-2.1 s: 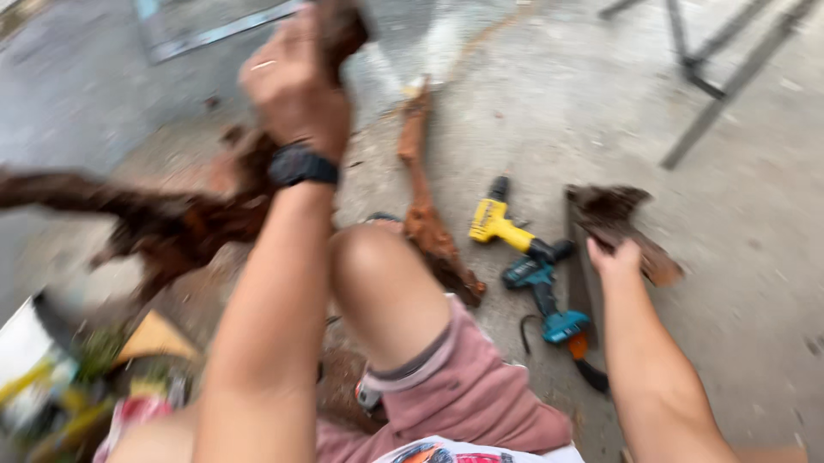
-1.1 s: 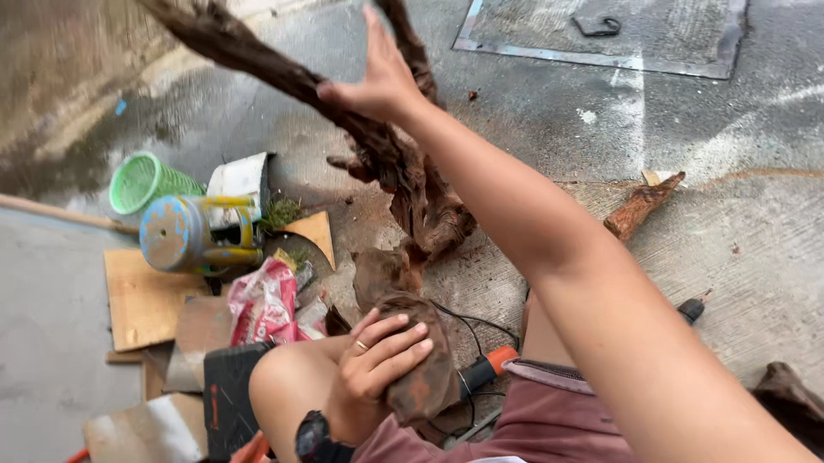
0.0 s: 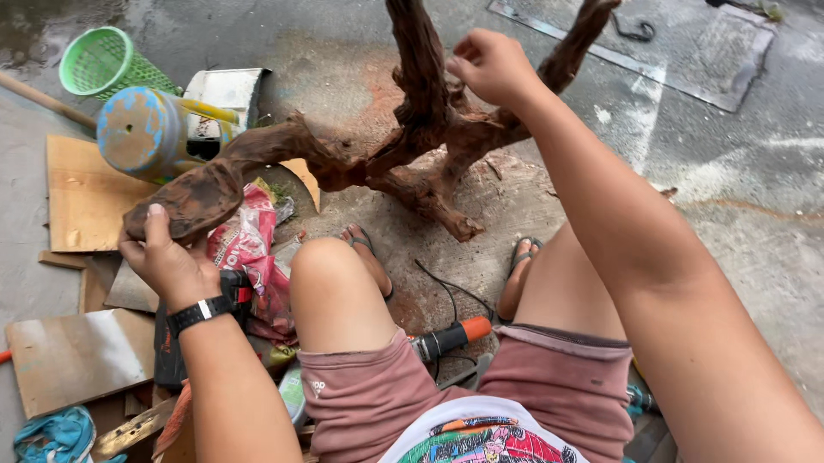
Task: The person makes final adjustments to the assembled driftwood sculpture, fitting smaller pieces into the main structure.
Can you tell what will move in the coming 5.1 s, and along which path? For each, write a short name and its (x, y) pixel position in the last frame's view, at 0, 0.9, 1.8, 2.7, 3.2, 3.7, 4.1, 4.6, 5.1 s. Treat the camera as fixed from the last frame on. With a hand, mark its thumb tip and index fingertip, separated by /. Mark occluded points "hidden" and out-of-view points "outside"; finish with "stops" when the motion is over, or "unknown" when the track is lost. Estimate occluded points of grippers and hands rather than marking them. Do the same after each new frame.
small dark driftwood chunk with a sawn end: (702, 367) (702, 367) (702, 367) (729, 434) (759, 395) (765, 157) (448, 194) (417, 192) (405, 174)
left hand: (157, 216)/(142, 221) (151, 169)/(110, 162) (170, 206)/(189, 210) (476, 235)/(476, 226) (450, 232)/(450, 221) (368, 157)/(369, 152) (368, 192)/(364, 183) (409, 188)/(407, 182) (391, 183)/(387, 178)
right hand: (442, 66)/(451, 61) (537, 155)/(537, 154) (551, 168)/(550, 159) outside (762, 433)/(758, 439) (818, 217)/outside (480, 177)/(479, 155) (420, 172)/(410, 155) (462, 165)/(459, 140)

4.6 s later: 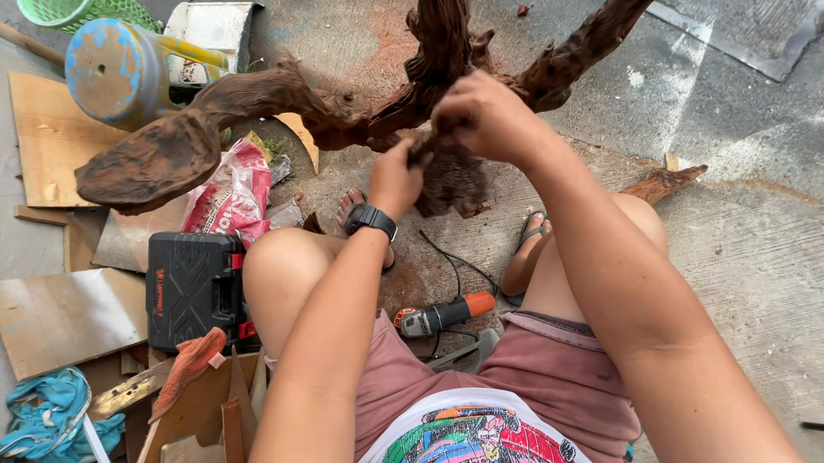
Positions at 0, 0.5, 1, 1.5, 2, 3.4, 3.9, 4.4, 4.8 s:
small dark driftwood chunk with a sawn end: (448, 174) (430, 143) (422, 180) (440, 179) (422, 201) (498, 208) (425, 216) (393, 234) (419, 198)
left hand: (430, 160)/(427, 153) (407, 151)/(403, 145) (406, 181)/(411, 163) (430, 163)/(435, 149) (390, 183)/(381, 196) (507, 206)/(474, 203) (416, 211)/(402, 205) (372, 230)/(369, 236) (423, 262)/(427, 241)
right hand: (445, 145)/(436, 125) (493, 138)/(492, 108) (500, 150)/(496, 126) (508, 134)/(502, 119) (511, 162)/(505, 152) (527, 214)/(550, 187) (468, 226)/(484, 198) (425, 243)/(436, 222) (459, 220)/(472, 200)

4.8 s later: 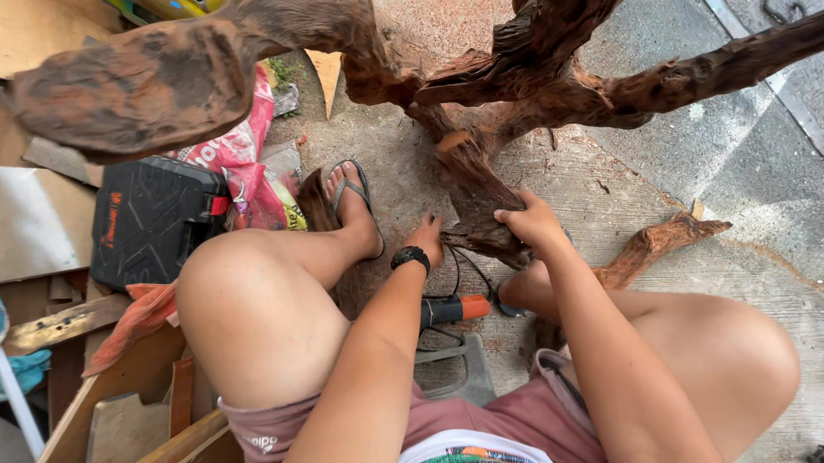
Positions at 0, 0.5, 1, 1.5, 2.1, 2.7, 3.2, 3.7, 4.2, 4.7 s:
small dark driftwood chunk with a sawn end: (482, 199) (450, 180) (429, 185) (440, 182) (414, 186) (428, 194) (442, 221) (418, 166) (432, 199) (448, 192)
left hand: (435, 249)/(443, 226) (433, 295)/(424, 295) (447, 290)/(430, 285) (428, 196)/(422, 203) (376, 213)/(393, 212) (400, 229)/(400, 240) (407, 211)/(413, 217) (371, 144)/(378, 152) (363, 196)/(401, 215) (365, 199)/(400, 220)
right hand: (495, 220)/(511, 200) (473, 198)/(492, 188) (426, 198)/(445, 185) (435, 197)/(458, 192) (470, 186)/(477, 182) (442, 212)/(450, 188) (446, 193)/(468, 189) (459, 130)/(459, 160) (452, 146)/(454, 148) (493, 157)/(490, 153)

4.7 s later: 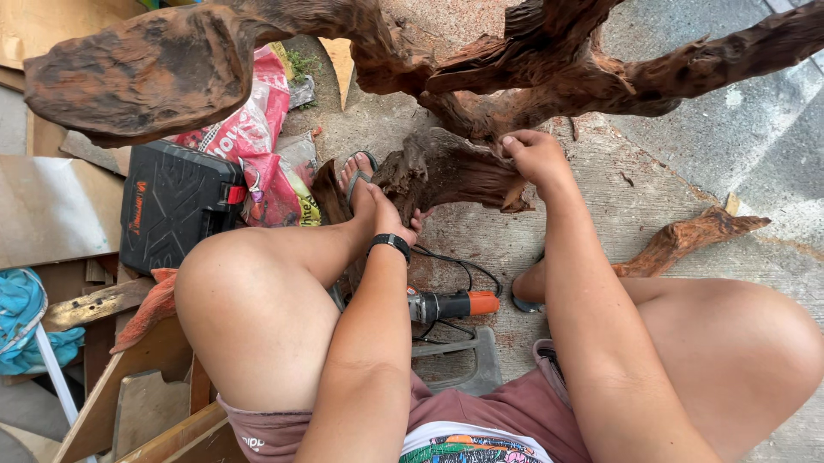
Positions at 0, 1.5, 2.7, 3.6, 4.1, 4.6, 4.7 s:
small dark driftwood chunk with a sawn end: (451, 174) (443, 138) (445, 137) (452, 141) stops
left hand: (370, 182)/(407, 205) (445, 192)/(430, 199) (444, 189)/(438, 200) (464, 164)/(455, 149) (422, 87)/(432, 73) (439, 37)/(435, 22) (439, 33)/(437, 20)
right hand: (498, 138)/(496, 135) (466, 125)/(480, 109) (473, 122)/(481, 112) (497, 156)/(495, 143) (612, 95)/(617, 70) (605, 111)/(603, 86) (603, 109)/(602, 83)

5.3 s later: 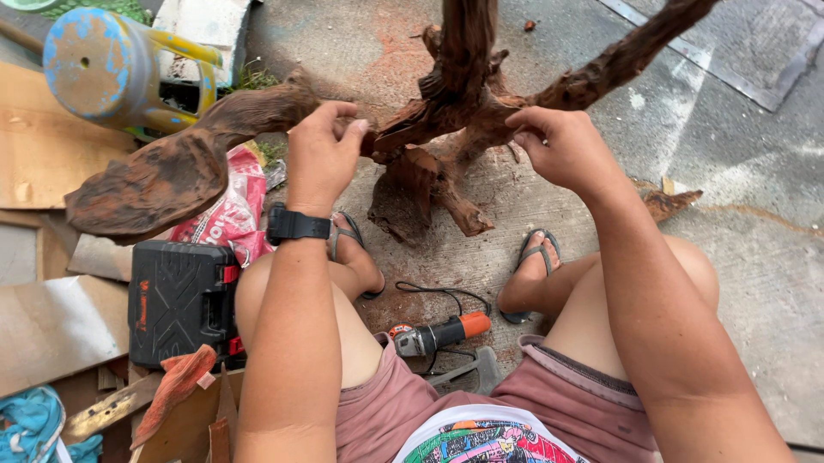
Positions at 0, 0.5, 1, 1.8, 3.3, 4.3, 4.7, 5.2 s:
large branching driftwood sculpture: (438, 116) (438, 116) (438, 116) (438, 116) (448, 167) (473, 169) (472, 163) (460, 162)
left hand: (363, 129)/(360, 118) (366, 135)/(365, 119) (414, 149)/(409, 137) (383, 133)/(378, 118) (344, 334)/(323, 333) (283, 314)/(295, 375) (253, 318)/(272, 367) (241, 325)/(257, 368)
right hand: (521, 145)/(511, 131) (524, 155)/(515, 140) (520, 154)/(513, 138) (501, 164)/(495, 148) (485, 199)/(476, 182) (474, 198)/(467, 180) (479, 204)/(471, 191) (486, 196)/(475, 181)

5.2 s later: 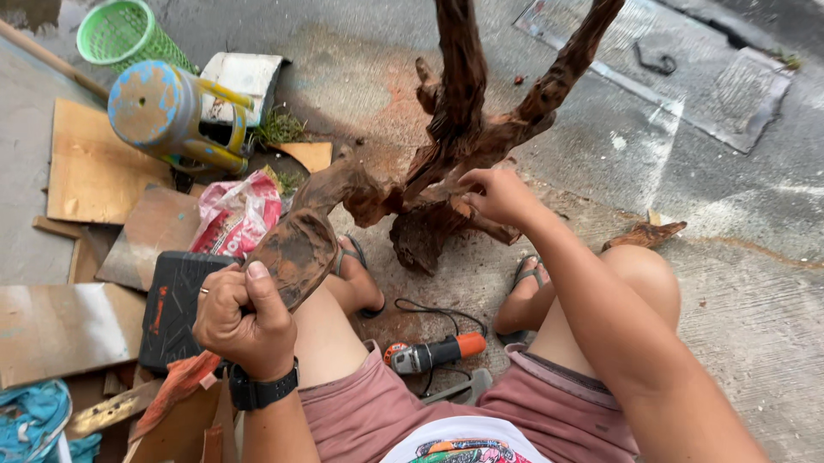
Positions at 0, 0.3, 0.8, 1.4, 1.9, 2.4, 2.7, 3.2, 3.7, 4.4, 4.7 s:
large branching driftwood sculpture: (438, 161) (429, 145) (423, 141) (434, 153) (450, 128) (454, 117) (451, 121) (465, 117) (474, 112) (467, 120) (460, 127)
small dark driftwood chunk with a sawn end: (425, 231) (426, 232) (420, 259) (532, 192) (561, 190) (526, 176) (516, 183) (523, 197) (548, 203) (537, 197) (535, 191)
left hand: (249, 274)/(258, 314) (245, 279)/(258, 317) (233, 268)/(248, 306) (180, 202)/(178, 248) (453, 86)/(392, 68) (475, 45)/(457, 34) (455, 79)/(436, 63) (498, 30)/(475, 32) (520, 15)/(496, 8) (509, 25)/(468, 17) (469, 97)/(431, 80)
right hand: (471, 206)/(462, 195) (450, 213)/(458, 189) (432, 263)/(442, 247) (557, 184)/(572, 178) (595, 179)/(612, 181) (549, 160)/(566, 161) (544, 167)/(556, 166) (554, 180)/(565, 178) (580, 187)/(586, 174) (569, 182)/(574, 164) (569, 176)/(569, 164)

